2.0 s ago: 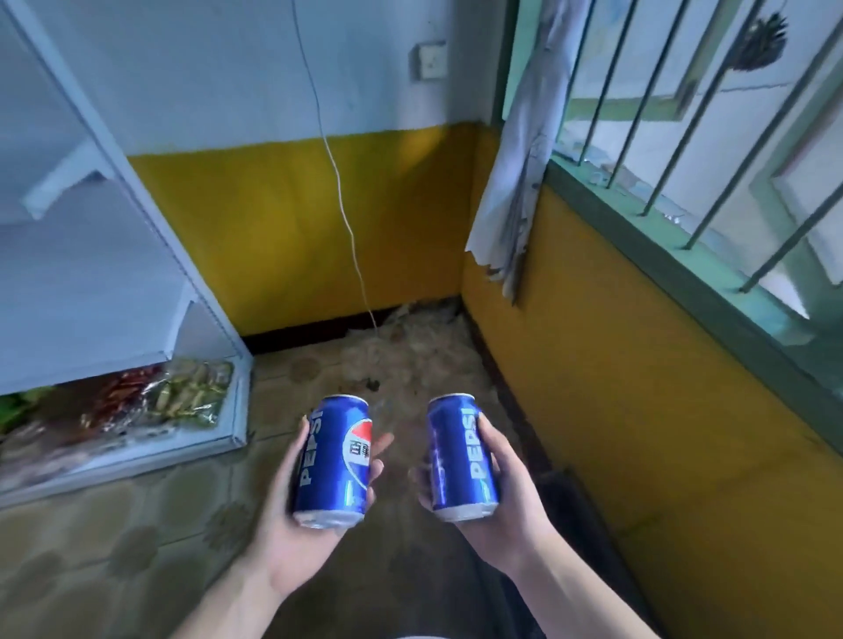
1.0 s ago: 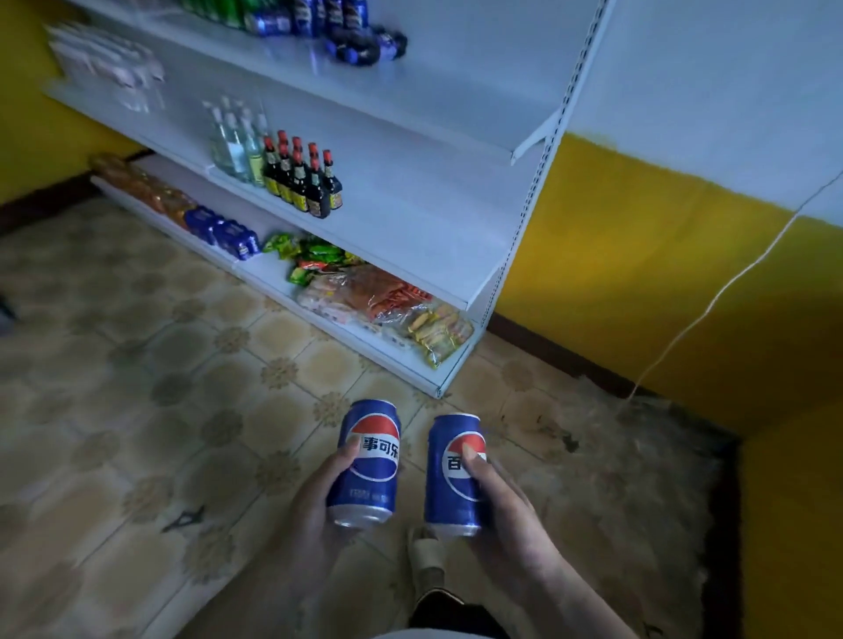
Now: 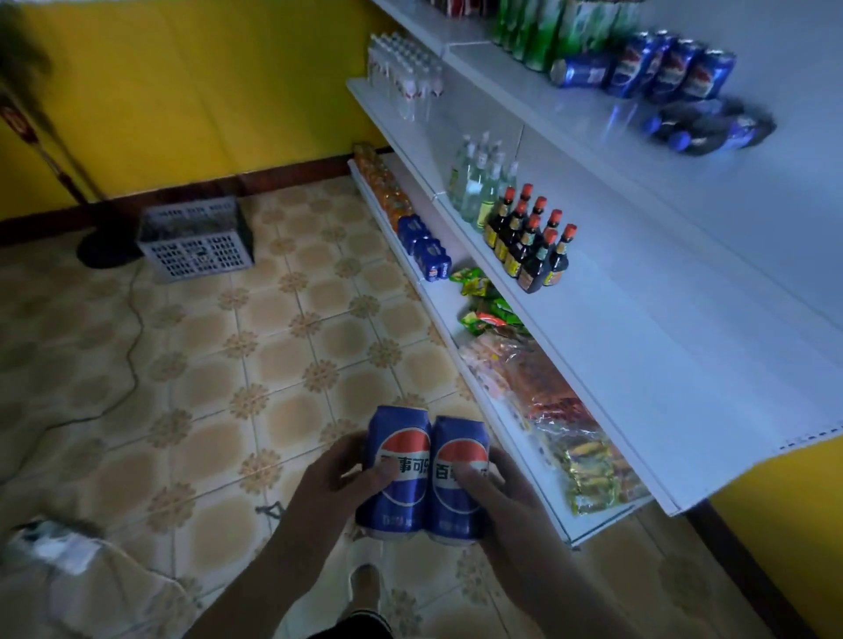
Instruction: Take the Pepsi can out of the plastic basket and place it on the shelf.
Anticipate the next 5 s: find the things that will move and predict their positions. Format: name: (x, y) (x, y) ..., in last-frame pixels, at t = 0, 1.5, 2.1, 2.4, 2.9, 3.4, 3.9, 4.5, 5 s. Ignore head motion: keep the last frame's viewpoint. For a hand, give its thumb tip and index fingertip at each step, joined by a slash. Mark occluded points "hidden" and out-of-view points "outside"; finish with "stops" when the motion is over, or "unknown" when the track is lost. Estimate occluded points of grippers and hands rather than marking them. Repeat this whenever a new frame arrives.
blue Pepsi can: (395, 470) (457, 133) (563, 47) (581, 66) (579, 60) (620, 72) (650, 74) (653, 73) (655, 67)
blue Pepsi can: (457, 480) (486, 158) (593, 86) (609, 101) (606, 95) (649, 97) (677, 94) (681, 89) (684, 90)
left hand: (392, 465)/(393, 436) (462, 129)/(467, 131) (556, 64)/(581, 40) (573, 82)/(601, 59) (571, 80)/(608, 42) (610, 89)/(644, 55) (643, 83)/(674, 57) (651, 77)/(676, 57) (616, 54)/(628, 43)
right hand: (455, 473)/(454, 448) (479, 132)/(490, 150) (570, 83)/(604, 60) (589, 96)/(630, 73) (583, 106)/(623, 58) (630, 104)/(665, 66) (661, 103)/(693, 63) (665, 94)/(696, 58) (645, 70)/(644, 59)

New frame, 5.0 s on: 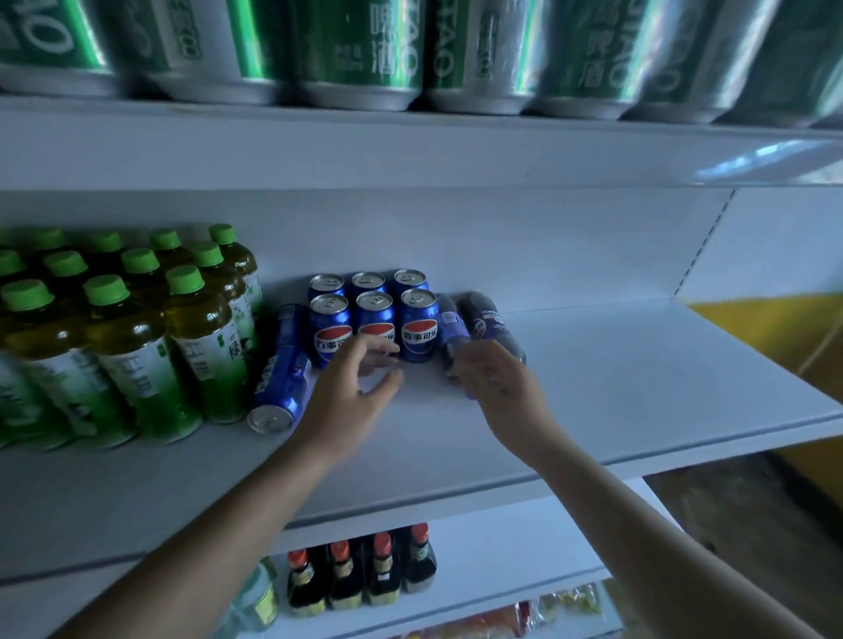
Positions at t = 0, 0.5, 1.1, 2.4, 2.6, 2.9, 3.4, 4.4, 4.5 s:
left hand: (396, 376)/(395, 355) (514, 497)/(526, 493) outside outside outside outside outside outside outside
right hand: (461, 370)/(453, 364) (637, 530)/(621, 550) outside outside unknown

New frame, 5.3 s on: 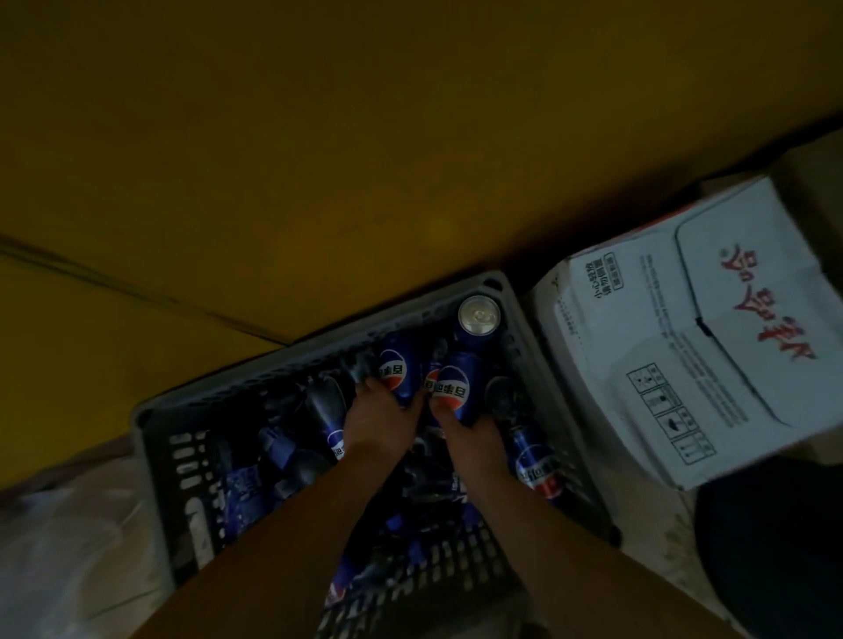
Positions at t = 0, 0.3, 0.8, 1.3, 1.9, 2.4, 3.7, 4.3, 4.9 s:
blue Pepsi can: (396, 368) (388, 398) hidden hidden hidden hidden hidden hidden hidden
blue Pepsi can: (456, 386) (459, 415) hidden hidden hidden hidden hidden hidden hidden
left hand: (427, 387)/(380, 389) (401, 411)/(378, 431) unknown
right hand: (433, 402)/(449, 404) (440, 414)/(478, 423) unknown

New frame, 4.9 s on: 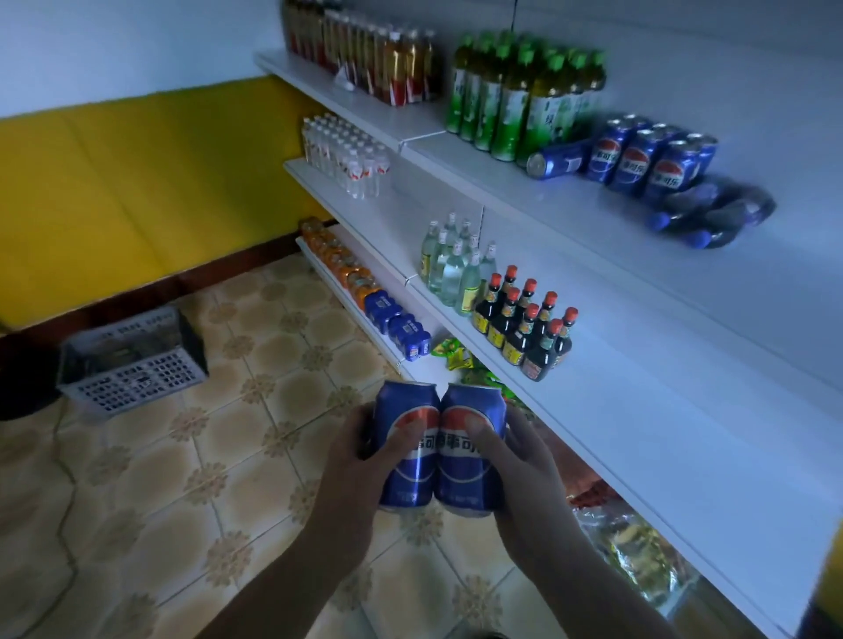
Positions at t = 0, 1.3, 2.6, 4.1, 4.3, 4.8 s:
blue Pepsi can: (406, 445) (531, 143) (570, 156) (588, 152) (588, 152) hidden
blue Pepsi can: (470, 448) (565, 161) (600, 170) (617, 165) (617, 165) hidden
left hand: (418, 429)/(410, 403) (539, 148)/(545, 138) (562, 176)/(591, 141) (583, 204)/(592, 208) (615, 259)/(625, 262) (753, 526)/(769, 559)
right hand: (468, 425)/(467, 401) (554, 169)/(573, 146) (582, 191)/(619, 153) (629, 246)/(633, 270) (649, 363)/(641, 356) outside

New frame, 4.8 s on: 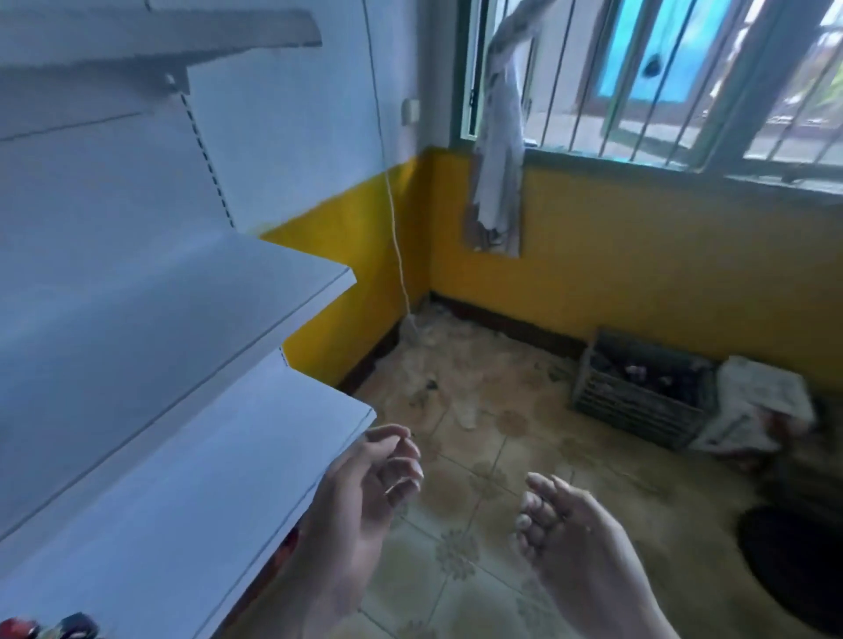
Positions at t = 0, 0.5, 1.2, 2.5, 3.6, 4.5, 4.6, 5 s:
left hand: (395, 446)/(412, 438) (499, 358)/(506, 356) (606, 284)/(612, 286) (727, 221)/(732, 222) (718, 283)/(725, 283) (687, 385)/(681, 386) (685, 395)/(677, 395) (694, 407)/(674, 403)
right hand: (539, 489)/(516, 482) (618, 408)/(601, 404) (732, 347)/(720, 341) (778, 250)/(769, 249) (761, 317)/(756, 319) (698, 368)/(692, 366) (694, 370)/(685, 365) (701, 376)/(683, 367)

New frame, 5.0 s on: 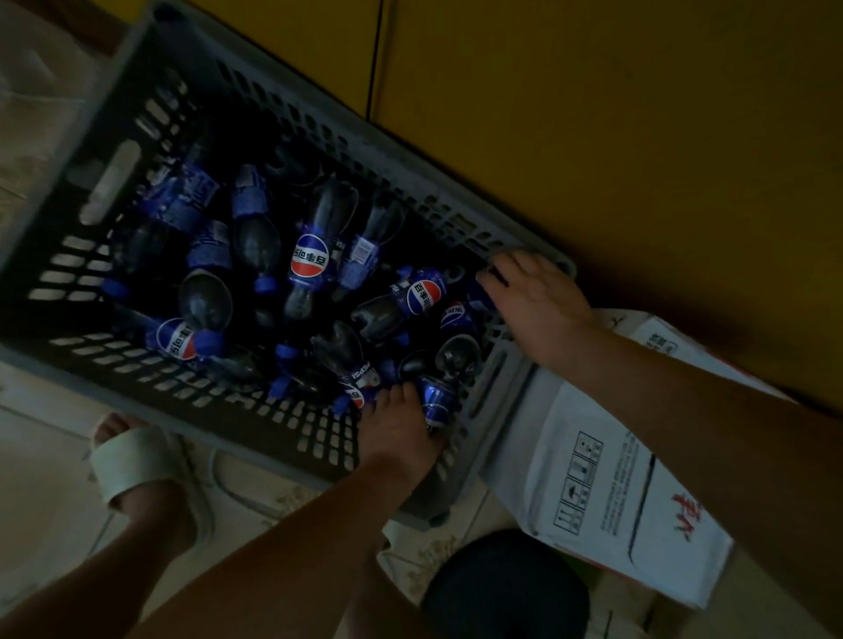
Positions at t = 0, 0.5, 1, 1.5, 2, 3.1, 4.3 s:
blue Pepsi can: (435, 406) (333, 415) outside hidden hidden hidden hidden
blue Pepsi can: (485, 292) (437, 385) (94, 624) hidden hidden hidden hidden
left hand: (443, 429)/(411, 386) (346, 407)/(329, 394) unknown
right hand: (523, 326)/(492, 272) (430, 415)/(461, 365) (147, 604)/(189, 587) unknown

